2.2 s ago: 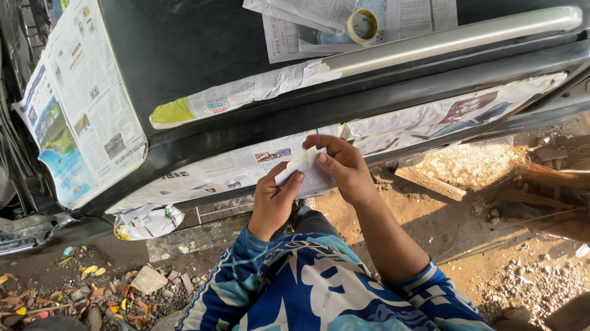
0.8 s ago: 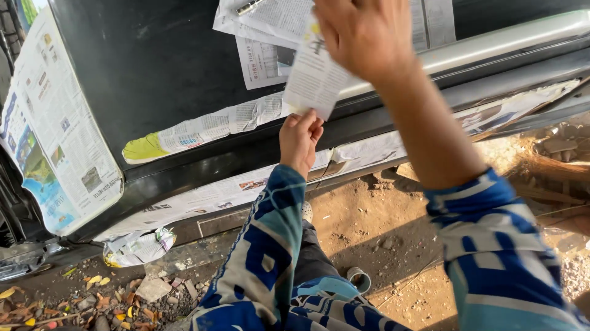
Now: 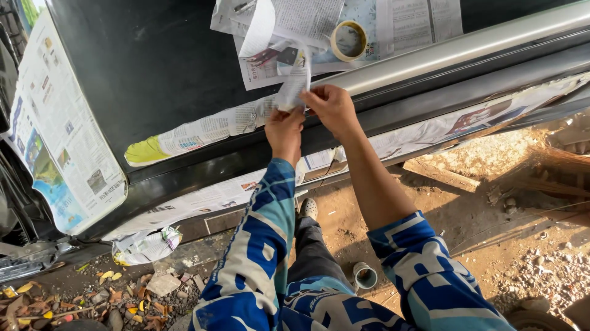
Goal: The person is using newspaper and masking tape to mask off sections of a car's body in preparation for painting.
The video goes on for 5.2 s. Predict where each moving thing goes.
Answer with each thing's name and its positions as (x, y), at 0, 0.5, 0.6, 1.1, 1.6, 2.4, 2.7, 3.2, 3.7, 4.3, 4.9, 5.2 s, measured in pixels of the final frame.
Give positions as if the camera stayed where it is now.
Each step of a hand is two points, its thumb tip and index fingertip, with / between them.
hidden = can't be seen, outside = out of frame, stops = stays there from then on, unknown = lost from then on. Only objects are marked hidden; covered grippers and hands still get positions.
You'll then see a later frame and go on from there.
newspaper strip: (293, 78) (278, 57) (273, 58) (284, 51) (284, 45) (287, 51) (286, 50) (289, 52) (290, 52) outside (324, 20) (325, 23)
left hand: (299, 106)/(295, 107) (297, 111)/(292, 112) (296, 112)/(292, 115) (290, 102)/(287, 106) (297, 86)/(286, 83) (297, 99)/(283, 90) (295, 100)/(279, 87) (287, 89)/(272, 85) (299, 88)/(287, 66) (347, 37)/(340, 9) (339, 112)/(337, 83) (339, 126)/(337, 93)
right hand: (308, 89)/(308, 96) (290, 102)/(328, 63) (285, 108)/(327, 58) (319, 73)/(324, 64) (315, 85)/(323, 77) (312, 99)/(340, 71) (312, 103)/(344, 65) (324, 100)/(349, 62) (373, 35)/(375, 38) (374, 40)/(373, 46) stops

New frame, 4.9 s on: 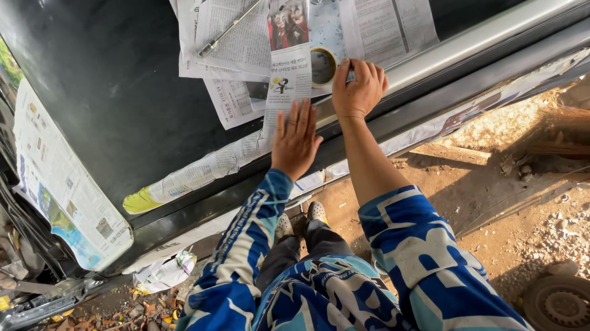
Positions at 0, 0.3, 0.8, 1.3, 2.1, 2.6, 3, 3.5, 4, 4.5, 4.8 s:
newspaper strip: (289, 46) (291, 49) (285, 54) (283, 55) (293, 60) (294, 54) (286, 58) (273, 55) (275, 48) (269, 49) (268, 51)
left hand: (322, 136)/(314, 108) (323, 151)/(315, 119) (310, 135)/(297, 107) (310, 135)/(299, 105) (310, 133)/(297, 106) (311, 131)/(302, 97) (313, 107)/(298, 100) (326, 97)/(312, 106) (323, 63)/(313, 95) (317, 65)/(315, 84) (312, 70)/(305, 82)
right hand: (346, 60)/(347, 65) (347, 60)/(347, 65) (353, 59)/(352, 62) (347, 117)/(342, 108) (320, 131)/(318, 123) (400, 87)/(408, 86) (392, 73)/(420, 76) (392, 65)/(423, 68) (326, 117)/(323, 100) (320, 116)/(318, 112) (326, 118)/(321, 112)

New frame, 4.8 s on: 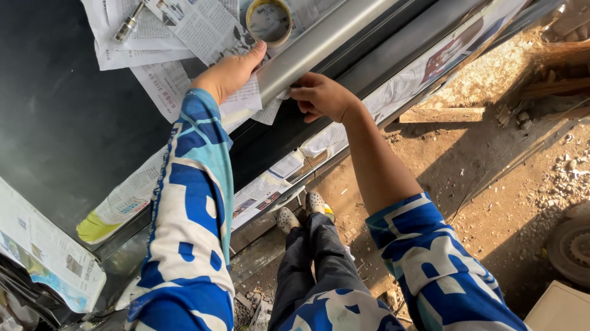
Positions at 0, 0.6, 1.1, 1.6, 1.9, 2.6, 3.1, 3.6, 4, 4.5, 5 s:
newspaper strip: (210, 33) (225, 27) (252, 25) (306, 82) (353, 86) (341, 111) (349, 76) (296, 116) (275, 35) (283, 15) (287, 21)
left hand: (262, 43)/(263, 61) (270, 43)/(261, 77) (269, 43)/(262, 68) (270, 43)/(262, 68) (271, 44)/(263, 70) (283, 110)/(299, 120) (269, 72)/(279, 81) (239, 76)/(280, 68) (231, 78)/(282, 70) (282, 92)/(275, 77) (314, 84)/(298, 77)
right hand: (291, 93)/(286, 89) (296, 107)/(292, 85) (302, 104)/(313, 98) (315, 115)/(320, 102) (326, 123)/(326, 101) (362, 96)/(354, 79) (386, 35)/(374, 27) (311, 109)/(302, 101) (287, 86)/(275, 60) (268, 59)/(279, 63) outside

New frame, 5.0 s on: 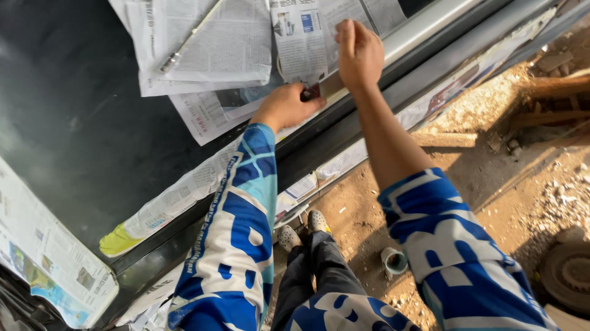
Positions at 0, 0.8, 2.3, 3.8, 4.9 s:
newspaper strip: (301, 46) (328, 53) (352, 121) (341, 121) (333, 116)
left hand: (324, 103)/(308, 97) (321, 83)/(310, 93) (318, 78)/(304, 87) (322, 80)/(294, 82) (318, 80)/(292, 95)
right hand: (349, 22)/(341, 27) (392, 42)/(370, 43) (386, 120)/(379, 88) (331, 98)/(293, 87) (350, 136)/(340, 135)

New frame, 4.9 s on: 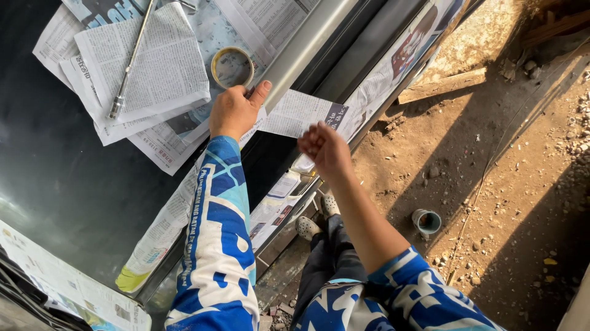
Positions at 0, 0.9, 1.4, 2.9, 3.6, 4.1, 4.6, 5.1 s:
newspaper strip: (297, 114) (311, 116) (282, 85) (254, 55) (266, 70) (277, 89) (296, 98) (296, 91)
left hand: (270, 83)/(252, 102) (265, 83)/(247, 96) (283, 110)/(262, 93) (245, 87)/(246, 88) (292, 97)/(274, 82) (294, 104)/(267, 79) (297, 75)/(280, 85) (295, 64)/(272, 81)
right hand: (323, 127)/(313, 129) (358, 135)/(357, 134) (312, 44)/outside (248, 83)/(258, 84) (272, 50)/(256, 35) (331, 67)/(329, 65) (330, 68)/(323, 63) (302, 86)/(302, 86)

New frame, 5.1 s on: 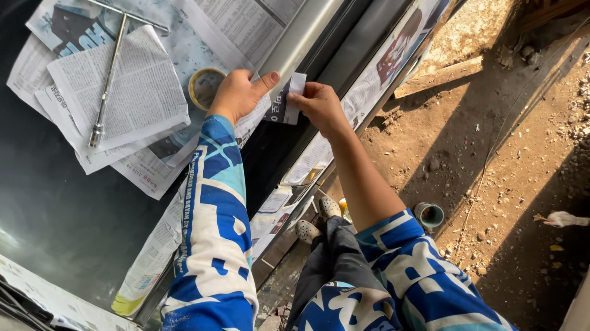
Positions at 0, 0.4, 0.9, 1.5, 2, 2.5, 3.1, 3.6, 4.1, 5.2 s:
newspaper strip: (282, 101) (276, 95) (279, 95) (278, 95) (260, 99) (245, 126) (263, 97) (272, 89) (274, 89) (269, 92)
roll of masking tape: (208, 89) (208, 89) (208, 89) (208, 89) (208, 89) (202, 100) (269, 71) (285, 103) (295, 101) (318, 55)
left hand: (278, 75)/(258, 92) (263, 104)/(252, 90) (281, 115)/(269, 110) (275, 108)/(265, 110) (280, 121)/(274, 112) (286, 125)/(285, 116) (274, 119)/(271, 99) (271, 111)/(268, 100) (269, 109)/(265, 100) (271, 109)/(248, 78)
right hand: (288, 96)/(289, 96) (289, 89)/(294, 94) (291, 83)/(295, 93) (288, 119)/(277, 99) (293, 113)/(269, 91) (228, 109)/(229, 102) (285, 79)/(286, 68) (285, 122)/(281, 112) (291, 112)/(294, 104) (293, 65)/(299, 69)

